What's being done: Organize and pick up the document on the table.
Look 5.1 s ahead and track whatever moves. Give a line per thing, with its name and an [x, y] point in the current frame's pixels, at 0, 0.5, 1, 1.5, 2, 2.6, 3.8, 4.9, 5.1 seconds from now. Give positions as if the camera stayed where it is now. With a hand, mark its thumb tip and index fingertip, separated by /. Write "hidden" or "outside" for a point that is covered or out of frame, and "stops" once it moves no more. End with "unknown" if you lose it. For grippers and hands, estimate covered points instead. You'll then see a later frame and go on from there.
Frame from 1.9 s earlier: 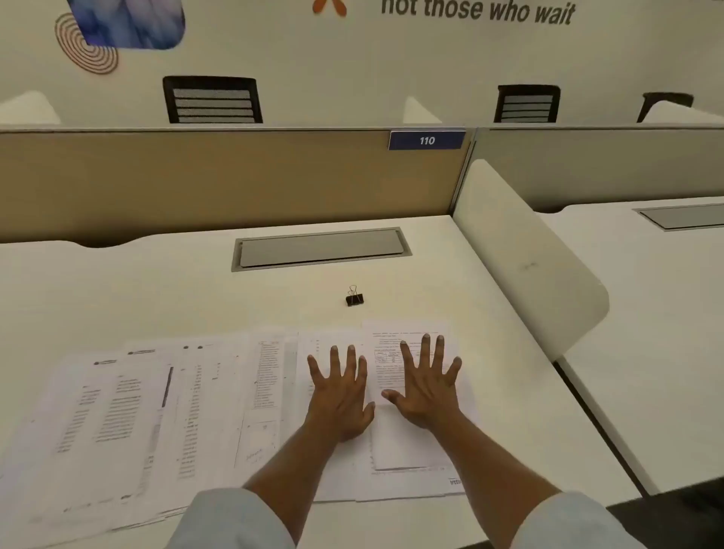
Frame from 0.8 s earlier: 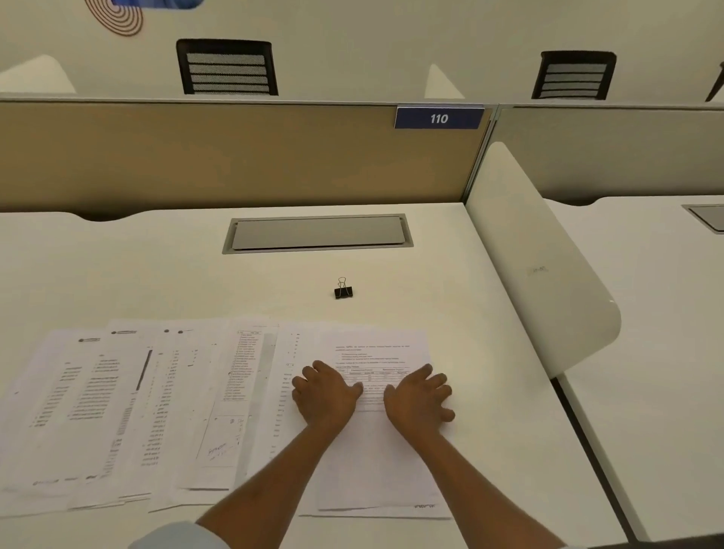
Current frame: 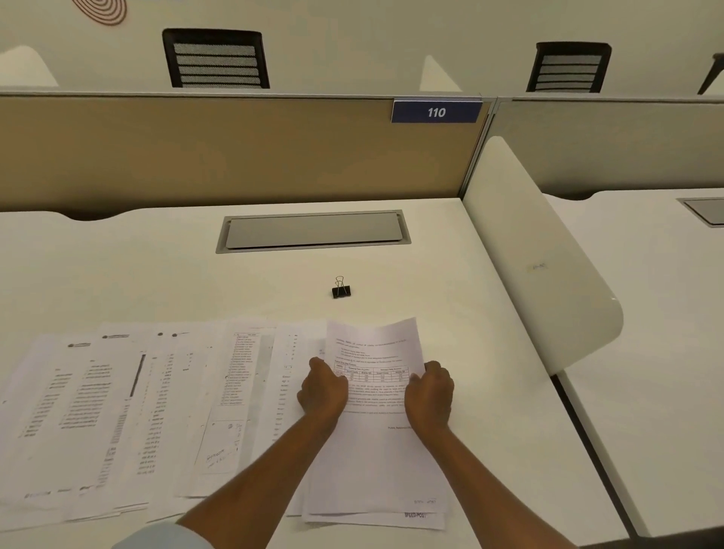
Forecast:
stack of printed white papers: [373, 417] [371, 419] [360, 419] [351, 421] [343, 419] [329, 408] [305, 408] [307, 337] [304, 315]
left hand: [340, 376]/[329, 371] [336, 389]/[321, 380] [327, 382]/[303, 366] [321, 383]/[305, 367] [306, 378]/[297, 372] [299, 370]/[283, 358] [285, 373]/[259, 359] [272, 322]/[266, 298] [262, 308]/[252, 280]
right hand: [417, 378]/[423, 374] [408, 381]/[415, 374] [397, 388]/[412, 376] [388, 392]/[400, 381] [378, 388]/[393, 371] [367, 383]/[375, 366] [343, 374]/[363, 359] [346, 327]/[352, 307] [350, 316]/[355, 297]

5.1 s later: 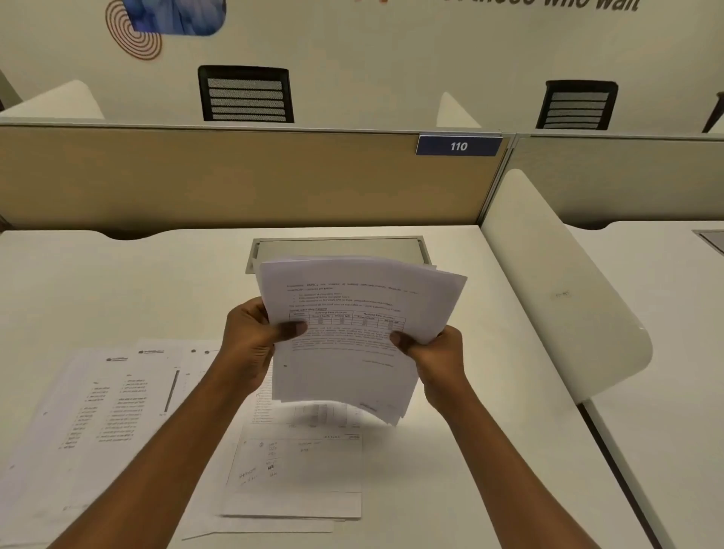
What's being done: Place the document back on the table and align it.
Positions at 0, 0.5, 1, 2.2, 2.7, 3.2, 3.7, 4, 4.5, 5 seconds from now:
stack of printed white papers: [351, 336] [351, 351] [344, 348] [332, 364] [310, 417] [302, 426] [292, 426] [291, 426] [283, 425] [275, 424]
left hand: [309, 329]/[300, 302] [324, 367]/[322, 333] [323, 366]/[314, 343] [306, 388]/[292, 371] [263, 407]/[257, 422] [259, 410]/[249, 408] [253, 410]/[232, 400] [261, 408]/[234, 404] [257, 408]/[236, 396] [246, 413]/[236, 400]
right hand: [389, 338]/[395, 320] [386, 364]/[388, 349] [377, 369]/[380, 362] [361, 373]/[362, 362] [341, 420]/[340, 408] [342, 424]/[347, 419] [328, 422]/[340, 403] [327, 418]/[354, 377] [322, 420]/[325, 399] [318, 417]/[325, 398]

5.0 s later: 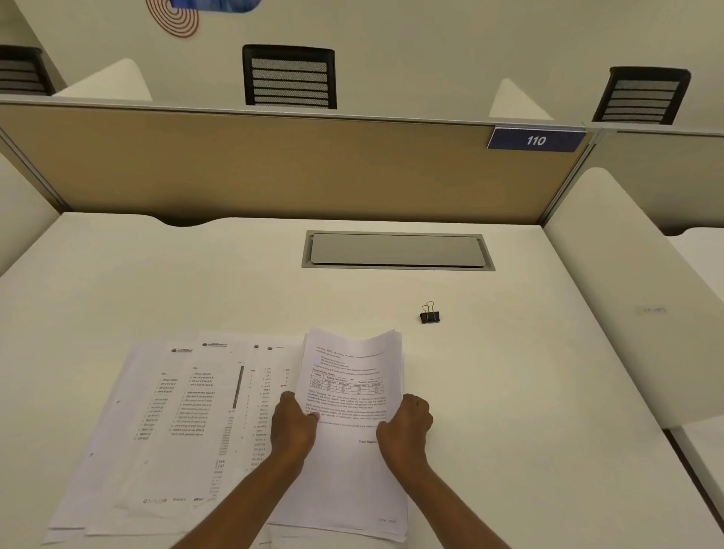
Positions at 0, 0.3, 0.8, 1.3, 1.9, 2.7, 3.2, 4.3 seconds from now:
stack of printed white papers: [345, 430] [339, 429] [327, 424] [324, 421] [308, 419] [292, 414] [297, 409] [342, 334]
left hand: [315, 415]/[304, 402] [304, 418]/[287, 403] [291, 404]/[281, 389] [296, 405]/[286, 388] [272, 401]/[258, 384] [263, 394]/[234, 383] [272, 396]/[270, 372] [319, 340]/[313, 315]
right hand: [390, 426]/[396, 406] [379, 420]/[385, 407] [367, 419]/[374, 401] [354, 408]/[373, 384] [346, 400]/[349, 392] [326, 400]/[329, 385] [328, 398]/[350, 368] [373, 362]/[380, 342]

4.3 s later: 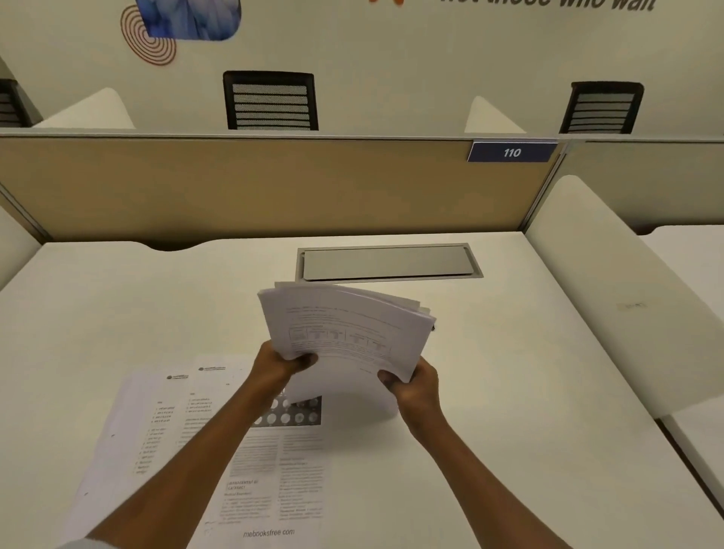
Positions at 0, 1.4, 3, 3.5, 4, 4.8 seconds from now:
stack of printed white papers: [344, 348] [346, 343] [358, 337] [349, 344] [337, 343] [276, 438]
left hand: [321, 355]/[313, 331] [324, 354]/[314, 331] [311, 347]/[313, 339] [321, 356]/[314, 334] [317, 350]/[304, 336] [247, 411]/[235, 410]
right hand: [377, 374]/[382, 353] [411, 279]/[406, 279] [284, 334]/[316, 260] [389, 346]/[392, 319] [371, 334]/[375, 320] [314, 410]/[319, 405]

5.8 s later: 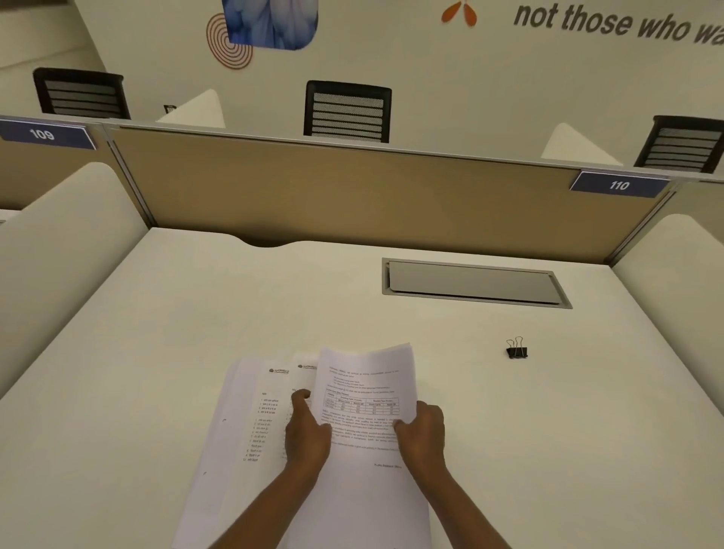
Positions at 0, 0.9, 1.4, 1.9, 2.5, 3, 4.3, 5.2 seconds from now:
stack of printed white papers: [363, 447] [338, 441] [322, 443] [317, 439] [299, 444] [296, 440] [275, 437] [268, 434]
left hand: [323, 428]/[312, 397] [296, 420]/[289, 404] [287, 411]/[282, 397] [286, 419]/[281, 405] [266, 418]/[258, 404] [266, 411]/[256, 396] [241, 409]/[232, 400] [238, 406]/[221, 382]
right hand: [401, 424]/[401, 418] [374, 419]/[371, 404] [363, 424]/[372, 406] [358, 415]/[358, 391] [346, 423]/[342, 406] [335, 413]/[343, 401] [316, 411]/[326, 393] [317, 410]/[322, 379]

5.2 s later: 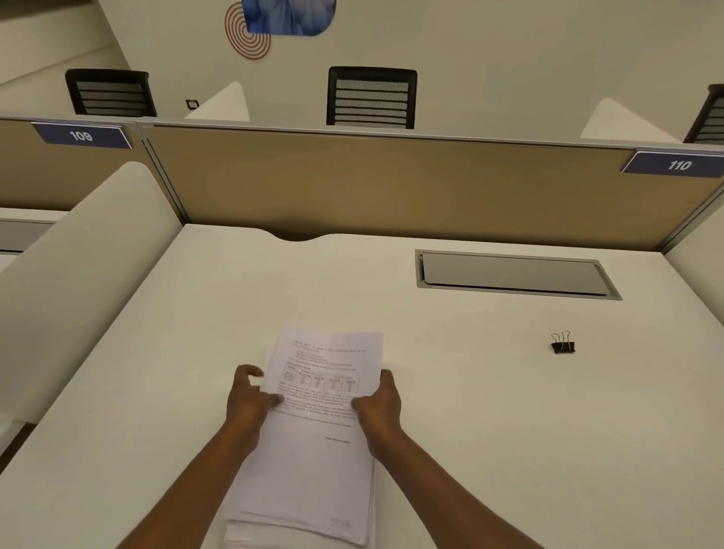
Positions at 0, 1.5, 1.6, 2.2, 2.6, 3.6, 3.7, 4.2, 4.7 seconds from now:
stack of printed white papers: [313, 430] [511, 353] [512, 353] [509, 352] [510, 349] [510, 357] stops
left hand: [282, 401]/[265, 378] [491, 359]/[472, 335] [490, 358]/[470, 336] [493, 369]/[465, 334] [500, 360]/[471, 331] [491, 367]/[480, 341] [490, 368]/[483, 343] [494, 370]/[488, 348] [494, 370]/[484, 350]
right hand: [361, 407]/[365, 376] [545, 365]/[553, 354] [545, 364]/[553, 351] [543, 365]/[554, 352] [543, 360]/[553, 339] [541, 368]/[551, 355] [543, 368]/[554, 355] [552, 369]/[558, 355] [546, 364]/[555, 353]

